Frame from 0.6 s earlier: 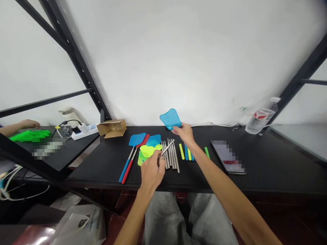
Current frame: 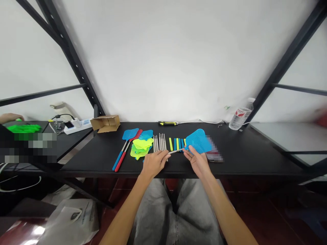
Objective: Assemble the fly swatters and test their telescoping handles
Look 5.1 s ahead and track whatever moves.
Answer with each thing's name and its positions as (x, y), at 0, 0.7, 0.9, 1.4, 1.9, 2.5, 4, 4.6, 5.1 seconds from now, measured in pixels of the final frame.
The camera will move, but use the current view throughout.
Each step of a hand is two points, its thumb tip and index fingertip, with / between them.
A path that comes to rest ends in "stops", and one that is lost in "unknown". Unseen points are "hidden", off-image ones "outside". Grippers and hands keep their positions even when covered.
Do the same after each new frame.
metal rod with blue grip: (169, 154) (169, 154) (168, 154) (168, 154) (166, 154) (128, 144) (117, 155) stops
blue swatter head: (198, 142) (197, 142) (196, 142) (192, 142) (189, 141) (144, 120) (127, 135) stops
blue swatter head: (147, 135) (147, 135) (147, 135) (147, 135) (147, 135) (147, 135) (147, 135) (153, 130) (152, 131)
left hand: (168, 156)/(168, 154) (169, 157)/(168, 156) (169, 156)/(168, 156) (167, 156)/(167, 156) (167, 155)/(165, 157) (133, 141)/(134, 144) (150, 139)/(148, 138) (147, 129)/(149, 129) (147, 135)/(148, 133)
right hand: (190, 147)/(190, 145) (188, 147)/(188, 145) (187, 147)/(187, 146) (183, 147)/(182, 146) (180, 147)/(180, 145) (180, 146)/(176, 146) (182, 146)/(177, 149) (178, 145)/(178, 146) (176, 145)/(176, 144)

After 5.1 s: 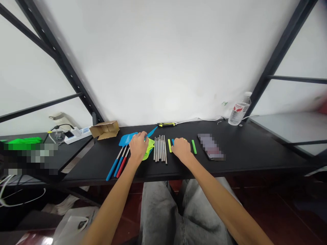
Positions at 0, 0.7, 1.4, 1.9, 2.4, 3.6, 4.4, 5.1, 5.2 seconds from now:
blue swatter head: (151, 133) (150, 138) (148, 139) (148, 139) (148, 139) (148, 139) (148, 139) (150, 137) (149, 136)
telescoping metal rod: (166, 150) (165, 148) (163, 143) (153, 139) (153, 139) (171, 135) (182, 133) stops
blue handle grip: (173, 142) (162, 146) (168, 139) (180, 149) (179, 150) (181, 147) (185, 148) stops
left hand: (146, 138)/(147, 136) (150, 143)/(147, 142) (167, 137)/(167, 144) (155, 136)/(157, 139) (157, 137)/(158, 139) (181, 143)/(183, 145) (150, 144)/(145, 146) (149, 142)/(144, 142) (148, 142)/(145, 143)
right hand: (176, 146)/(176, 145) (167, 151)/(167, 150) (165, 141)/(168, 148) (177, 150)/(174, 151) (177, 150)/(174, 152) (180, 148)/(178, 155) (183, 146)/(179, 147) stops

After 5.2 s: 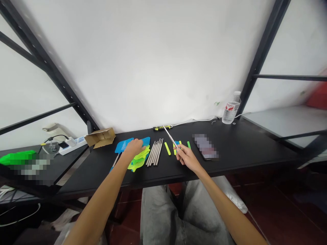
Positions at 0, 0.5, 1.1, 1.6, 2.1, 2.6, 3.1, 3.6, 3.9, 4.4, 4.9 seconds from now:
metal rod with blue grip: (115, 161) (115, 161) (115, 161) (115, 161) (115, 161) (115, 161) (115, 161) (115, 161) (115, 162) (126, 159) (125, 157)
blue swatter head: (121, 146) (121, 146) (121, 146) (121, 146) (121, 146) (121, 146) (121, 146) (121, 146) (120, 148) (132, 144) (130, 145)
blue swatter head: (145, 142) (137, 130) (143, 142) (141, 143) (144, 143) (157, 139) (158, 138) (163, 136) (166, 133) (166, 134) (160, 132)
telescoping metal rod: (171, 137) (173, 137) (163, 158) (162, 159) (164, 159) (173, 156) (173, 155) (176, 154) (177, 151) (177, 151) (169, 149)
blue handle grip: (179, 150) (179, 152) hidden hidden hidden (194, 179) (191, 180) (192, 179) (192, 178) (191, 179) (182, 177)
blue fly swatter: (117, 160) (117, 160) (117, 160) (117, 160) (117, 160) (117, 160) (117, 160) (117, 160) (120, 160) (130, 155) (129, 154)
red fly swatter: (123, 159) (123, 159) (123, 159) (123, 159) (123, 159) (123, 159) (123, 159) (123, 159) (123, 159) (134, 153) (133, 152)
left hand: (144, 147)/(141, 148) (135, 135)/(135, 134) (150, 147)/(148, 148) (148, 148)/(147, 150) (152, 149)/(150, 149) (166, 147)/(164, 146) (168, 148)/(168, 148) (170, 151)/(172, 152) (126, 163)/(119, 156) (134, 160)/(133, 154) (132, 160)/(131, 153)
right hand: (178, 148)/(174, 149) (180, 146)/(176, 150) (173, 165)/(171, 170) (172, 166)/(169, 170) (173, 165)/(170, 169) (178, 160)/(172, 162) (176, 159)/(172, 161) (178, 158)/(174, 160) (179, 155)/(175, 158) (179, 155)/(175, 158) (170, 152)/(168, 156)

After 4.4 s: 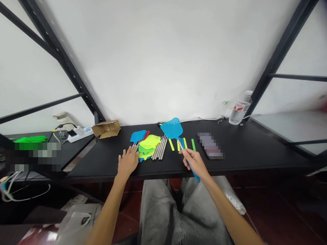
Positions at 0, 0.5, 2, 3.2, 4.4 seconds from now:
blue swatter head: (172, 129) (165, 127) (140, 135) stops
telescoping metal rod: (181, 146) (173, 144) hidden (134, 146) (134, 146)
blue handle grip: (195, 174) (185, 172) (128, 158) (129, 161) (129, 161)
telescoping metal rod: hidden (169, 148) (169, 148) (169, 148) (169, 140)
left hand: (138, 153)/(137, 146) (136, 151)/(135, 145) (132, 157)/(133, 148) (167, 147)/(164, 148) (166, 144)/(164, 152)
right hand: (184, 150)/(179, 154) (175, 147)/(172, 151) (133, 149)/(133, 148) (177, 144)/(177, 142) (186, 146)/(182, 146)

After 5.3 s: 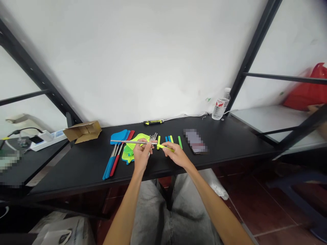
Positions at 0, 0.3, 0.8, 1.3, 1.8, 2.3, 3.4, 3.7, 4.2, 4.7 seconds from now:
telescoping metal rod: (135, 142) (137, 142) (137, 142) (137, 142) (141, 143) (143, 145) stops
smartphone: (195, 141) (195, 141) (195, 141) (195, 141) (195, 141) (195, 141) (195, 141) (195, 141) (192, 139) (205, 137)
left hand: (151, 142)/(147, 142) (153, 143)/(148, 142) (153, 144)/(149, 143) (154, 145)/(150, 144) (157, 147)/(157, 142) (151, 145)/(155, 147) (145, 145)/(151, 148) stops
right hand: (164, 148)/(161, 148) (164, 148)/(161, 147) (164, 150)/(161, 147) (164, 150)/(161, 148) (163, 149)/(160, 149) (163, 150)/(159, 151) (161, 151)/(160, 154) (162, 150)/(162, 156) (185, 142)/(201, 129) (201, 141)/(216, 129)

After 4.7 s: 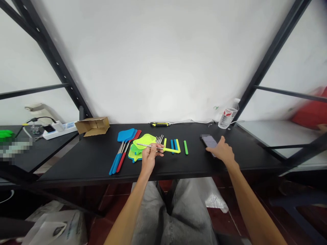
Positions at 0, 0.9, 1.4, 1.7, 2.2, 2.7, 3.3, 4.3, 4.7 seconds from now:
telescoping metal rod: (151, 146) (134, 143) (127, 144) (130, 144) (152, 155) (161, 156) (162, 157) (162, 157) (160, 160)
yellow handle grip: (172, 150) (155, 155) (125, 179) (126, 180) (127, 182) (135, 179) (132, 182) hidden hidden
yellow swatter head: (145, 140) (145, 140) (143, 141) (143, 140) (175, 138) (183, 140) (182, 140) (181, 141) (178, 142)
smartphone: (211, 144) (219, 147) stops
left hand: (155, 145)/(161, 148) (139, 141)/(144, 147) (133, 145)/(135, 149) (135, 146)/(137, 150) (155, 155)/(156, 152) (164, 158)/(165, 153) (164, 158)/(166, 161) (165, 158)/(165, 165) (166, 157)/(168, 164)
right hand: (207, 147)/(223, 137) (189, 147)/(190, 142) (148, 140)/(153, 137) (144, 141)/(151, 136) (171, 144)/(174, 141) (178, 146)/(180, 143) (177, 146)/(178, 145) (176, 147)/(176, 145) (173, 149)/(172, 149)

